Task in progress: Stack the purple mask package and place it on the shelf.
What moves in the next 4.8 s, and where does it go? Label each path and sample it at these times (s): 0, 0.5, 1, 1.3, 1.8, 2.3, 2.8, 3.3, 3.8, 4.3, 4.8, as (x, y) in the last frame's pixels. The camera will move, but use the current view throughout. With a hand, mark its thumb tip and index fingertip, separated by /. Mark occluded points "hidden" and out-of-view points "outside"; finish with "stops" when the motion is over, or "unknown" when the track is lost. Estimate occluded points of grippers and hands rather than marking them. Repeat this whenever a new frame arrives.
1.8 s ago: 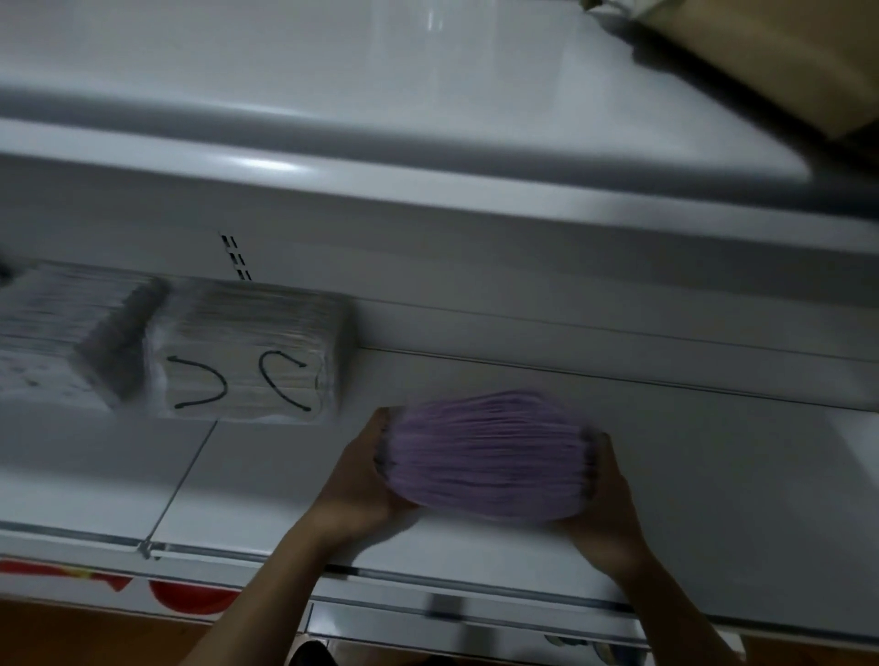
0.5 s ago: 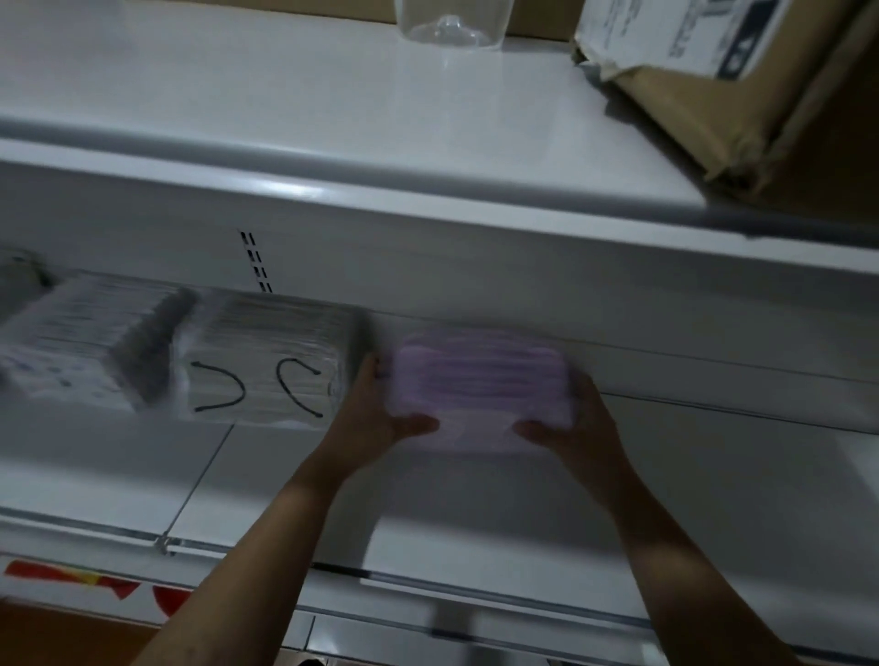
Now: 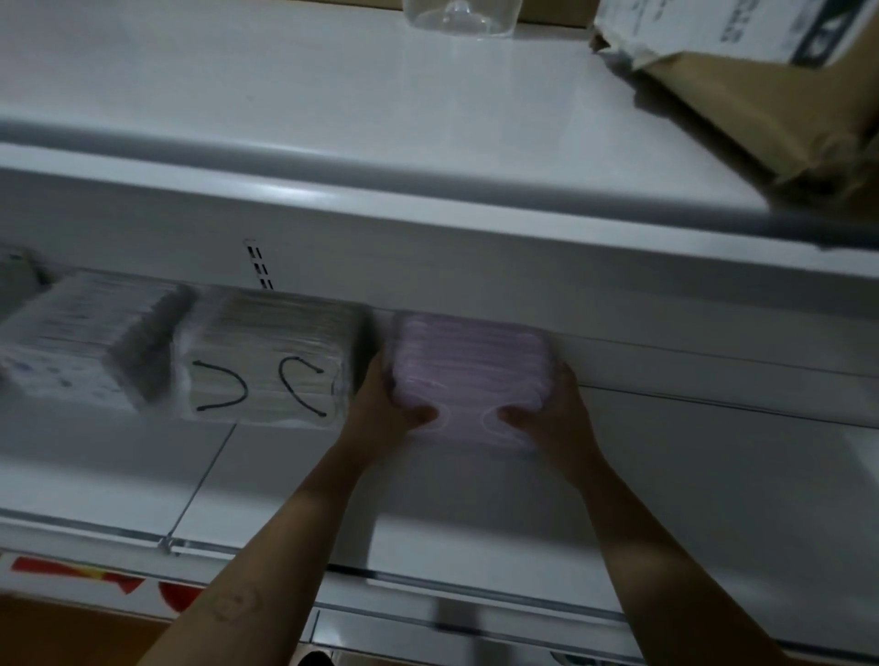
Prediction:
left hand: (440, 417)/(394, 352) (447, 408)/(381, 350) (438, 363)/(406, 349) (419, 340)/(395, 341) (438, 357)/(382, 312) (442, 417)/(440, 314) (431, 414)/(398, 339) (425, 434)/(377, 371) (446, 355)/(423, 299) (435, 358)/(407, 313) (437, 414)/(367, 364)
right hand: (494, 419)/(537, 362) (486, 420)/(552, 375) (484, 408)/(536, 381) (500, 398)/(555, 374) (486, 425)/(566, 346) (477, 419)/(503, 319) (505, 424)/(593, 367) (505, 421)/(559, 399) (452, 405)/(499, 311) (499, 387)/(569, 329) (548, 349)/(509, 369)

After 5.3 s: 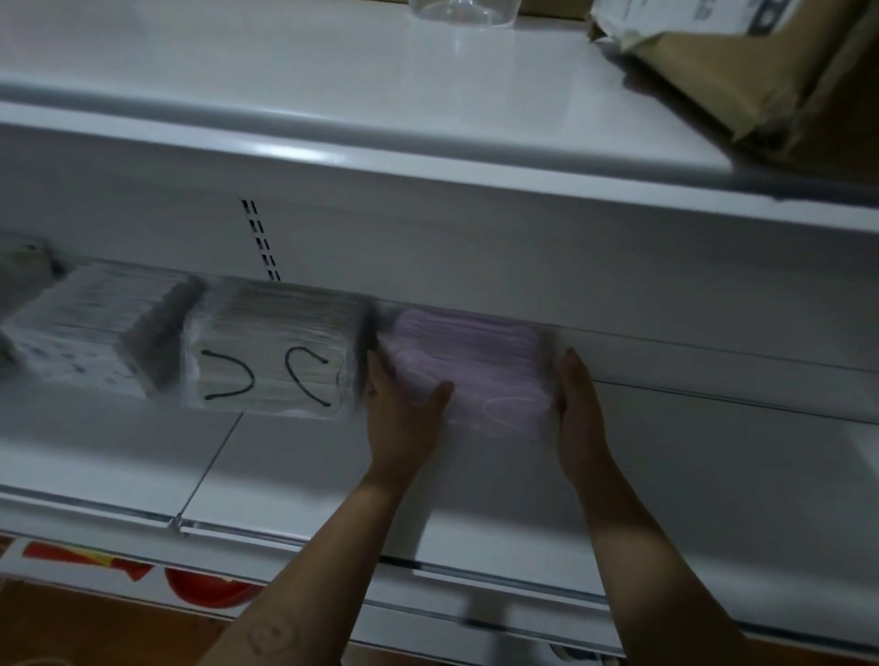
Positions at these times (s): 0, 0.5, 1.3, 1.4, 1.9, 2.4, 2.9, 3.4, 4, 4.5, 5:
purple mask stack: (470, 371) (474, 366) (478, 367) (479, 370) (498, 379) (498, 371) (492, 386) (493, 384) (489, 374) (485, 368) (487, 365)
left hand: (450, 384)/(367, 352) (460, 390)/(382, 336) (453, 390)/(415, 339) (450, 393)/(422, 337) (468, 409)/(431, 350) (459, 390)/(423, 328) (474, 412)/(426, 342) (456, 427)/(399, 358) (435, 433)/(392, 362) (453, 431)/(393, 360) (469, 398)/(401, 373)
right hand: (543, 347)/(543, 354) (500, 402)/(549, 359) (498, 398)/(523, 379) (497, 398)/(526, 379) (514, 413)/(542, 380) (517, 403)/(542, 361) (514, 412)/(554, 370) (510, 448)/(591, 388) (506, 433)/(583, 389) (509, 427)/(592, 380) (520, 406)/(590, 381)

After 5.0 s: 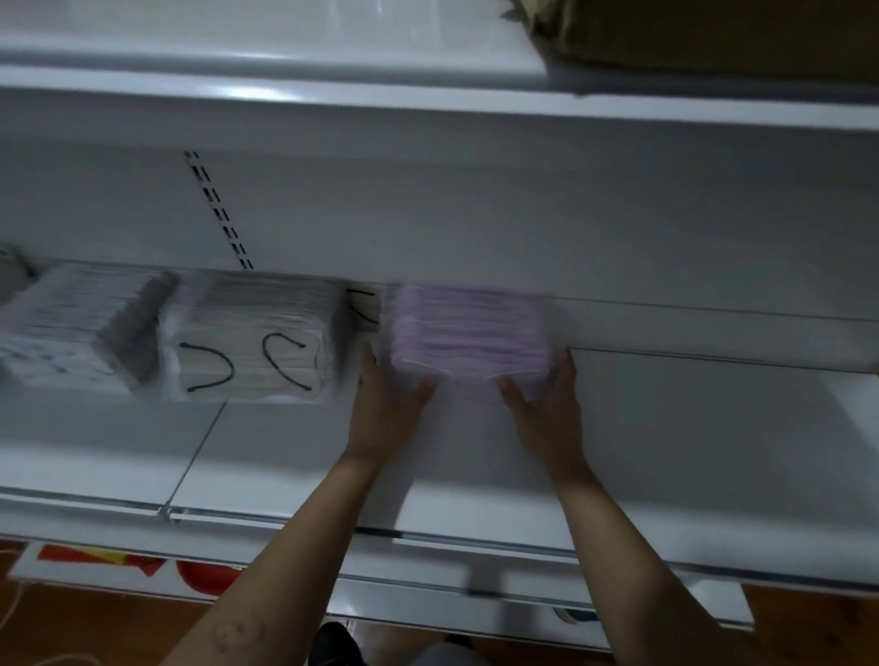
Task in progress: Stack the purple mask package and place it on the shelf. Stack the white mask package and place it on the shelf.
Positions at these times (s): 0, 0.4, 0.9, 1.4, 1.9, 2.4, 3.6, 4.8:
purple mask stack: (467, 341) (463, 344) (470, 346) (461, 346) (501, 347) stops
white mask stack with black ear loops: (253, 339) (253, 339) (253, 339) (256, 337) (270, 339) (283, 339) (280, 340) (275, 338)
left hand: (444, 371)/(380, 353) (443, 380)/(395, 348) (439, 386)/(394, 293) (374, 353)/(342, 304) (262, 345)/(244, 294) (237, 354)/(239, 305) (231, 356)/(239, 308) (219, 331)/(199, 272)
right hand: (496, 377)/(567, 347) (498, 375)/(553, 350) (487, 381)/(555, 301) (423, 339)/(442, 296) (291, 296)/(345, 298) (283, 252)/(358, 276) (342, 274)/(350, 289) (309, 285)/(334, 287)

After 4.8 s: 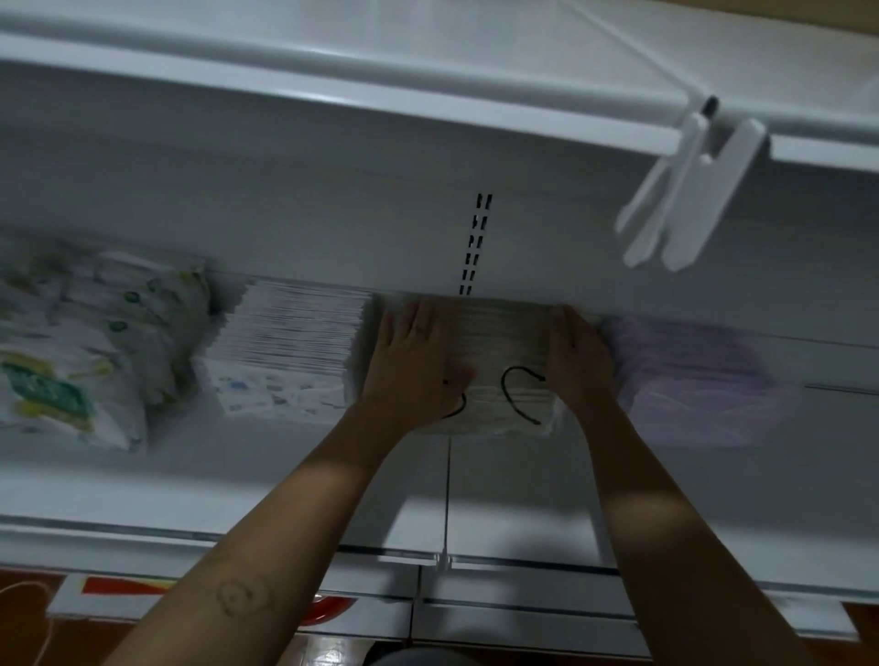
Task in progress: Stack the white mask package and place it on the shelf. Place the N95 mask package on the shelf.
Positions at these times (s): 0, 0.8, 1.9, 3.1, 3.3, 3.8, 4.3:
N95 mask package: (66, 384) (66, 384) (66, 384) (99, 373) (118, 368) (69, 376) (65, 381)
left hand: (471, 363)/(436, 298) (458, 416)/(441, 349) (268, 543)/(259, 517) outside outside outside (191, 504)/(201, 449)
right hand: (553, 316)/(552, 316) (505, 352)/(534, 315) (312, 558)/(325, 520) (64, 411)/(152, 371) (98, 385)/(163, 358) (53, 415)/(147, 379) (293, 507)/(339, 471)

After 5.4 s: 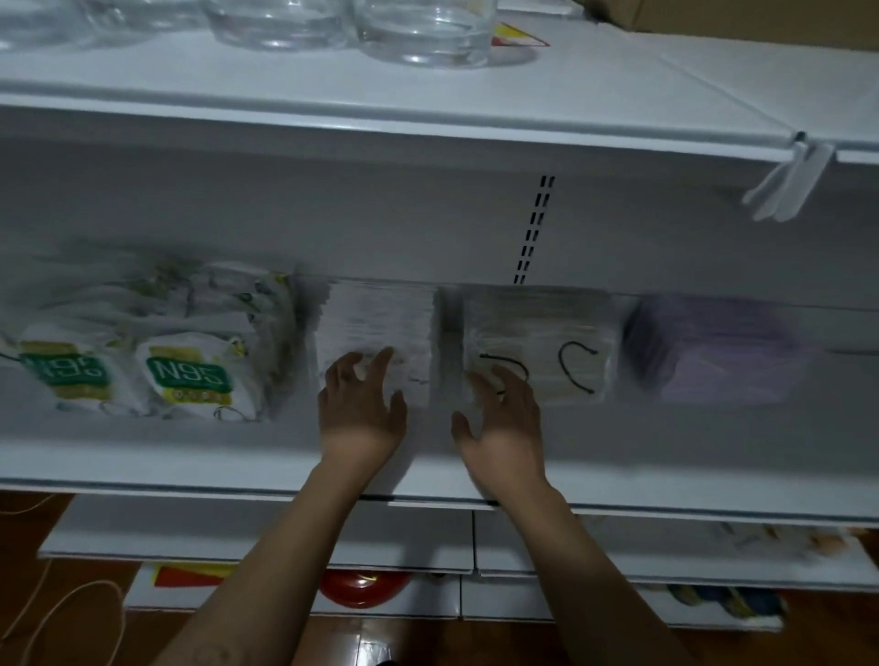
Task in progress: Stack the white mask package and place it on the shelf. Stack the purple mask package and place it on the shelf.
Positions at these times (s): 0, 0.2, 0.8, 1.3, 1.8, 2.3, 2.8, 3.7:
purple mask stack: (717, 350) (717, 350) (717, 350) (717, 350) (717, 350) (698, 350) (686, 350) (696, 354)
left hand: (398, 390)/(386, 347) (387, 400)/(376, 358) (520, 399)/(517, 356) (510, 388)/(512, 343) (537, 407)/(535, 358) (712, 415)/(717, 375) (697, 395)/(692, 355) (676, 409)/(677, 367)
right hand: (456, 417)/(469, 380) (417, 405)/(429, 369) (576, 389)/(589, 361) (575, 377)/(572, 346) (598, 379)/(602, 345) (767, 398)/(792, 365) (741, 387)/(766, 351) (736, 386)/(763, 355)

